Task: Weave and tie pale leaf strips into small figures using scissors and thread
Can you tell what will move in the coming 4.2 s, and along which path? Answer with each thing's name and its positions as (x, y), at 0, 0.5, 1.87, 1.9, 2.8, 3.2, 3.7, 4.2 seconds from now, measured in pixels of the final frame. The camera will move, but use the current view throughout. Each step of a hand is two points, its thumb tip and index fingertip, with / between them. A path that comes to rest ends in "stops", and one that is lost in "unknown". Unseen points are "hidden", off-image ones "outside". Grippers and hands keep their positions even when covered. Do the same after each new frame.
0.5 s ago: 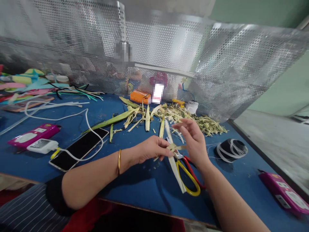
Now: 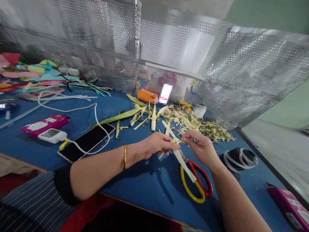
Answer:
pale leaf strip weaving: (175, 143) (166, 132) (168, 134) (168, 133) (167, 135) (168, 134) (168, 133) (173, 144)
left hand: (183, 147)/(176, 151) (173, 136)/(174, 135) (176, 137)/(173, 138) (176, 136)/(173, 138) (171, 136)/(163, 138) (173, 129)/(172, 137) (174, 129)/(172, 138) (180, 141)/(177, 151)
right hand: (181, 137)/(182, 143) (175, 148)/(164, 142) (176, 140)/(178, 148) (176, 140)/(177, 148) (178, 143)/(184, 154) (171, 144)/(174, 149) (178, 138)/(174, 149) (180, 135)/(182, 143)

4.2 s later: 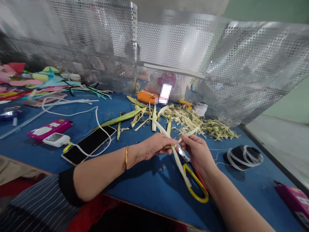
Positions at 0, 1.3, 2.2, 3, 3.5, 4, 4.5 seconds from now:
pale leaf strip weaving: (174, 144) (181, 159) (171, 133) (170, 131) (169, 134) (168, 130) (173, 135)
left hand: (181, 141)/(178, 151) (186, 162)/(179, 171) (177, 137)/(178, 136) (176, 130)/(176, 132) (173, 132)/(171, 131) (173, 130)/(173, 129) (177, 134)/(176, 136)
right hand: (180, 134)/(183, 142) (177, 137)/(181, 145) (170, 142)/(172, 152) (166, 144)/(165, 153) (166, 143)/(165, 152) (180, 139)/(181, 133) (174, 140)/(175, 145)

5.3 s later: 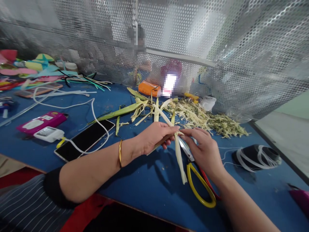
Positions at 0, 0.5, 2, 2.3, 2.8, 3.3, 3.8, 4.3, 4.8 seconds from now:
pale leaf strip weaving: (177, 134) (176, 136) (177, 133) (173, 131) (175, 134) (174, 133) (173, 130) (174, 125) (174, 130)
left hand: (180, 127)/(177, 138) (182, 138)/(179, 143) (180, 131)/(178, 136) (177, 125)/(177, 134) (178, 132)/(175, 139) (176, 132)/(174, 137) (178, 130)/(178, 134) (178, 130)/(179, 127) (179, 133)/(176, 127)
right hand: (183, 135)/(180, 134) (187, 135)/(183, 140) (178, 140)/(179, 151) (181, 139)/(179, 145) (181, 136)/(182, 144) (189, 132)/(189, 138) (182, 136)/(181, 141) (188, 134)/(184, 133) (171, 142)/(179, 154)

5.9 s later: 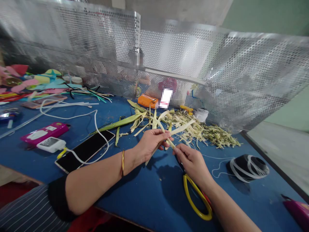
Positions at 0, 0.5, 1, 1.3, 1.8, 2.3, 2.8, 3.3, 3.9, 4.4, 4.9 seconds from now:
pale leaf strip weaving: (168, 137) (163, 133) (179, 164) (177, 168) (169, 144) (166, 140) (172, 146) (175, 146) (169, 138) (177, 147) (177, 147)
left hand: (171, 135)/(171, 135) (166, 129)/(166, 131) (189, 162)/(186, 169) (188, 159)/(182, 171) (171, 136)/(174, 143) (168, 133)/(170, 136) (173, 141)/(177, 143) (175, 149)/(179, 144) (170, 137)/(171, 135) (177, 156)/(180, 159) (180, 154)/(179, 151)
right hand: (174, 148)/(176, 158) (178, 147)/(180, 157) (177, 147)/(176, 156) (181, 145)/(182, 150) (174, 158)/(168, 155) (169, 156)/(168, 153) (182, 147)/(179, 148) (180, 142)/(182, 149) (176, 152)/(167, 147) (182, 145)/(182, 152) (180, 144)/(185, 154)

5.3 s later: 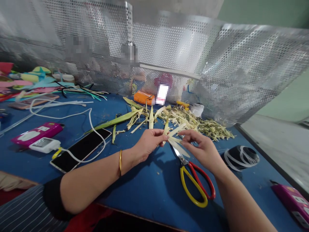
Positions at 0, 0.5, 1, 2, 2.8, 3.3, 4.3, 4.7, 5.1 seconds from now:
pale leaf strip weaving: (169, 137) (171, 138) (172, 140) (173, 141) (177, 157) (176, 154) (166, 141) (167, 140) (164, 136)
left hand: (170, 137)/(170, 140) (173, 140)/(175, 141) (173, 141)/(173, 142) (172, 143)/(175, 141) (178, 160)/(175, 167) (182, 164)/(168, 166) (173, 136)/(168, 142) (173, 139)/(168, 144) (172, 137)/(168, 139)
right hand: (181, 141)/(179, 137) (187, 134)/(185, 140) (177, 139)/(179, 147) (177, 140)/(177, 143) (183, 133)/(186, 142) (180, 134)/(182, 142) (175, 148)/(168, 147) (164, 151)/(159, 150) (161, 161)/(156, 159)

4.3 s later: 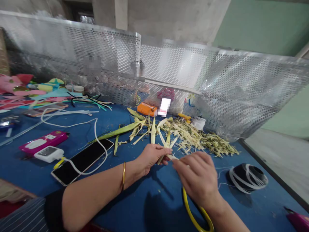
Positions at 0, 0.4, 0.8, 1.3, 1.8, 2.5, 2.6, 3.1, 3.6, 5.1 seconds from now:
pale leaf strip weaving: (169, 155) (170, 153) (168, 149) (168, 149) (170, 150) (173, 157) (173, 158) (175, 160) (175, 173) (173, 162)
left hand: (176, 150)/(171, 156) (176, 153)/(171, 158) (175, 151)/(172, 153) (173, 151)/(172, 151) (173, 152)/(171, 156) (179, 151)/(170, 160) (180, 157)/(171, 162) (180, 164)/(175, 170) (185, 178)/(179, 189) (180, 160)/(175, 167)
right hand: (178, 163)/(171, 161) (167, 166)/(162, 164) (164, 177)/(159, 174) (170, 170)/(164, 164) (172, 159)/(174, 169) (180, 151)/(178, 152) (178, 151)/(178, 154) (183, 149)/(182, 152) (173, 161)/(176, 167) (180, 155)/(177, 160)

